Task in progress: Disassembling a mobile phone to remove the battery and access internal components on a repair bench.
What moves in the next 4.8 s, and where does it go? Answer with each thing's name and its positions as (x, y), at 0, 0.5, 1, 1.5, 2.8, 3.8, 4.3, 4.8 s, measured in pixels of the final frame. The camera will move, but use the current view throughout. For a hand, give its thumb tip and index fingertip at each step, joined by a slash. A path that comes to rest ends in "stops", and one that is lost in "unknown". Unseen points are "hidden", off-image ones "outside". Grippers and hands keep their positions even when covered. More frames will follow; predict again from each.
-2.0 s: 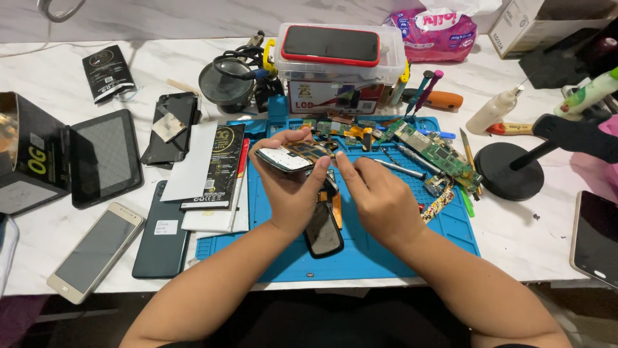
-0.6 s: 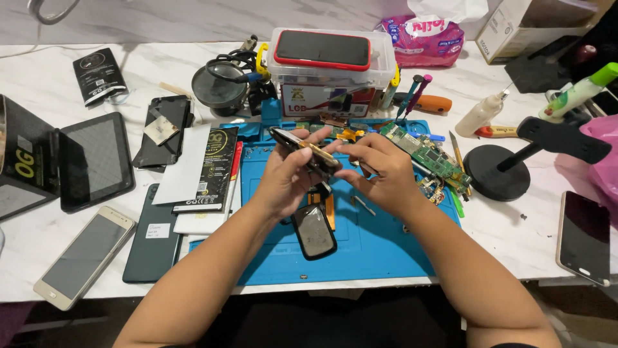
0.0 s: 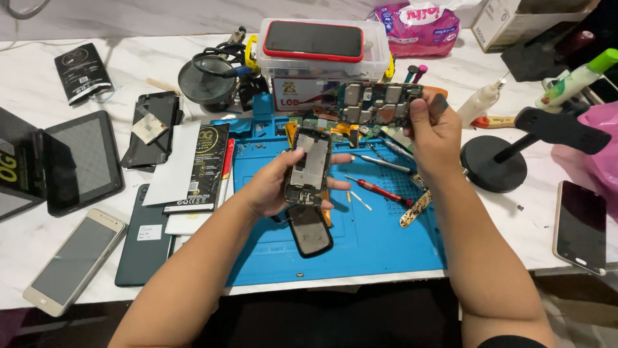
black phone midframe: (309, 167) (303, 170) (295, 190) (299, 180) (309, 208) (309, 208) (313, 210) (345, 166)
phone motherboard with metal shields and white keypad: (379, 103) (346, 148) (340, 163) (359, 127) (346, 138) (341, 180) (349, 161) (399, 122)
thin metal pry blade: (437, 106) (399, 122) (389, 131) (416, 112) (401, 118) (367, 142) (377, 122) (454, 96)
left hand: (304, 153)/(339, 141) (298, 140)/(322, 159) (303, 161)/(311, 162) (298, 155)/(306, 156) (308, 154)/(310, 138) (311, 179)/(319, 174) (314, 204)/(318, 184) (334, 177)/(327, 190)
right hand: (417, 99)/(403, 103) (378, 119)/(363, 129) (368, 131)/(356, 139) (396, 108)/(382, 113) (382, 114)/(366, 124) (343, 156)/(339, 146) (365, 137)/(361, 123) (430, 97)/(430, 90)

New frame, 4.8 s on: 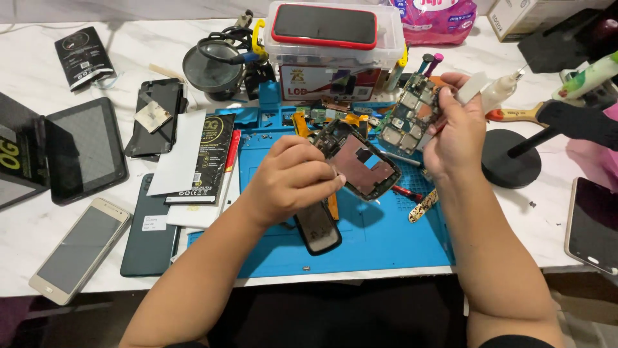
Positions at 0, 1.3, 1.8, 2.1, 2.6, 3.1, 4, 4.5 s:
black phone midframe: (357, 160) (355, 158) (323, 175) (317, 183) stops
phone motherboard with metal shields and white keypad: (410, 114) (402, 119) (385, 128) (364, 146) (344, 159) (340, 148) (338, 153) (341, 166)
thin metal pry blade: (470, 88) (456, 90) (445, 92) (417, 106) (373, 109) hidden hidden (350, 147)
left hand: (344, 171)/(336, 184) (345, 166)/(333, 184) (313, 192)/(322, 179) (335, 159)/(332, 141) (334, 161)/(338, 149) (328, 152)/(332, 136) (331, 159)/(333, 145) (335, 164)/(342, 158)
right hand: (444, 88)/(445, 81) (427, 96)/(428, 89) (415, 99)/(417, 91) (388, 120)/(388, 114) (379, 137)/(366, 100) (363, 150)/(360, 138) (359, 152)/(359, 150) (359, 149)/(360, 147)

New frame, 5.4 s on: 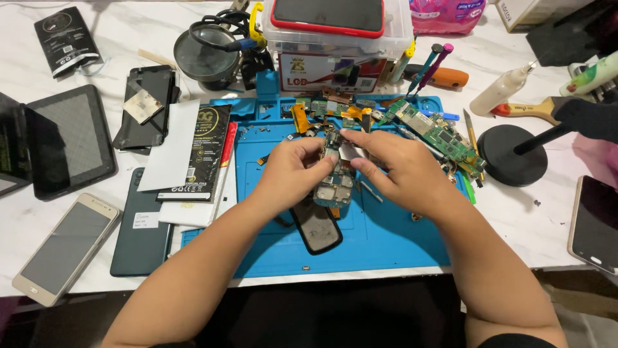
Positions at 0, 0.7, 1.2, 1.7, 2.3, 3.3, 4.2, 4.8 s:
phone motherboard with metal shields and white keypad: (335, 172) (336, 165) (338, 164) (342, 161) (337, 159) (335, 163) (343, 156) (345, 160)
thin metal pry blade: (350, 152) (350, 148) (351, 150) (350, 148) (350, 150) (347, 148) (389, 123) hidden
left hand: (328, 161)/(333, 159) (334, 157)/(327, 168) (337, 160)/(339, 148) (339, 158)/(343, 150) (337, 160)/(336, 151) (332, 154)/(323, 164) (330, 142)/(335, 153) (334, 149)/(340, 151)
right hand: (357, 153)/(343, 129) (358, 152)/(342, 128) (354, 157)/(345, 138) (344, 157)/(341, 132) (354, 156)/(347, 135) (348, 156)/(341, 131) (369, 136)/(366, 129) (359, 140)/(362, 124)

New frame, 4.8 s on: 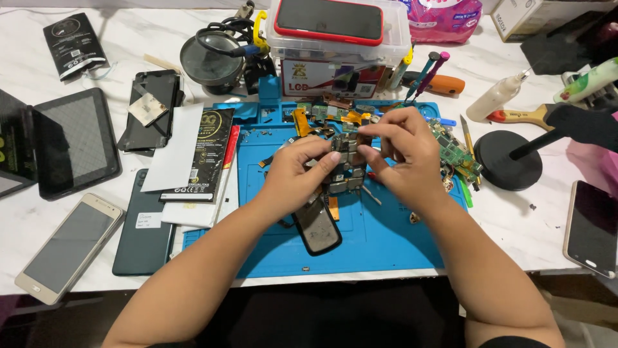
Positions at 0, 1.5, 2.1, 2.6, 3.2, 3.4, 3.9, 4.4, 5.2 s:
phone motherboard with metal shields and white keypad: (346, 162) (351, 167) (349, 166) (356, 167) (364, 162) (362, 160) (356, 155) (371, 177) (423, 139)
thin metal pry blade: hidden (419, 107) (415, 116) (411, 125) (425, 128) (425, 127) (413, 123) (399, 127) (419, 103)
left hand: (336, 152)/(341, 154) (357, 180)/(354, 187) (355, 180)/(352, 187) (361, 191)/(354, 202) (329, 151)/(333, 142) (348, 172)/(328, 155) (334, 153)/(341, 151) (340, 160)/(349, 162) (329, 149)/(336, 147)
right hand: (360, 143)/(363, 127) (400, 110)/(402, 107) (394, 107)/(395, 104) (379, 132)/(375, 123) (382, 144)/(387, 131) (379, 143)/(387, 131) (375, 135)/(380, 129) (371, 144)/(369, 135) (414, 113)/(425, 112)

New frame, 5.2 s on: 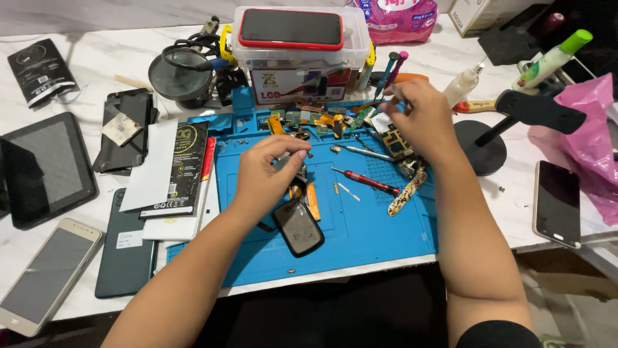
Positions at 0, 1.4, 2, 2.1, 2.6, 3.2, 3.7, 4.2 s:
black phone midframe: (297, 178) (290, 174) (283, 176) (281, 178) (280, 188) stops
thin metal pry blade: (386, 102) (332, 178) (326, 179) (323, 180) (321, 181) (344, 124) (344, 123) (320, 137)
orange flex cable: (275, 126) (275, 126) (275, 126) (275, 126) (275, 126) (279, 122) (281, 120) (288, 117)
left hand: (304, 153)/(310, 150) (288, 181)/(296, 156) (272, 183)/(278, 161) (284, 192)/(283, 169) (291, 157)/(286, 149) (302, 146)/(300, 127) (276, 137)/(274, 123) (290, 144)/(292, 128)
right hand: (382, 112)/(393, 109) (341, 182)/(347, 182) (340, 186)/(339, 181) (339, 188)/(340, 184) (334, 185)/(341, 186) (348, 139)/(354, 135) (348, 133)/(350, 130) (334, 134)/(326, 127)

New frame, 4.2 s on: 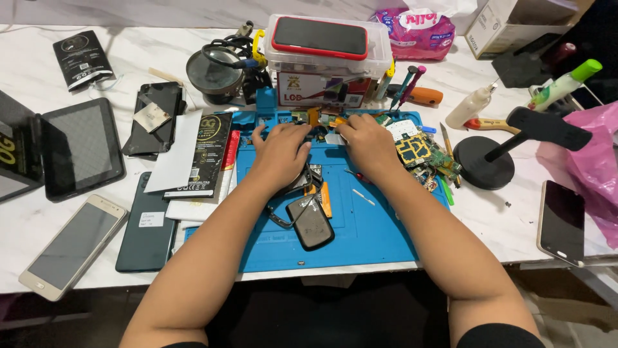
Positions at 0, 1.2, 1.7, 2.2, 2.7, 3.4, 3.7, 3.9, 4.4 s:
black phone midframe: (295, 181) (295, 181) (295, 181) (295, 181) (295, 181) (295, 173) (293, 181) (286, 181) (277, 161)
thin metal pry blade: (335, 139) (375, 119) (411, 107) (447, 95) (439, 105) (363, 178) (352, 176) (345, 174) (328, 170)
black phone back cover with grey lining: (310, 222) (310, 222) (310, 222) (310, 222) (310, 222) (310, 222) (315, 224) (312, 218) (285, 188)
black phone bezel rim: (289, 207) (289, 207) (289, 207) (289, 207) (289, 207) (289, 207) (289, 207) (289, 220) (283, 194)
narrow green circuit board: (329, 118) (348, 118) (380, 99) (433, 145) (430, 150) stops
left hand: (307, 143)/(310, 128) (311, 146)/(309, 128) (313, 147)/(315, 132) (313, 147)/(313, 137) (312, 149)/(313, 137) (303, 187)/(303, 153) (296, 206)/(301, 161) (294, 195)/(295, 165) (292, 165)/(301, 136)
right hand: (349, 138)/(342, 131) (363, 113)/(365, 115) (422, 92)/(416, 91) (443, 104)/(435, 102) (426, 119)/(430, 117) (352, 190)/(351, 180) (332, 245)/(322, 220) (338, 236)/(329, 216) (335, 171)/(326, 160)

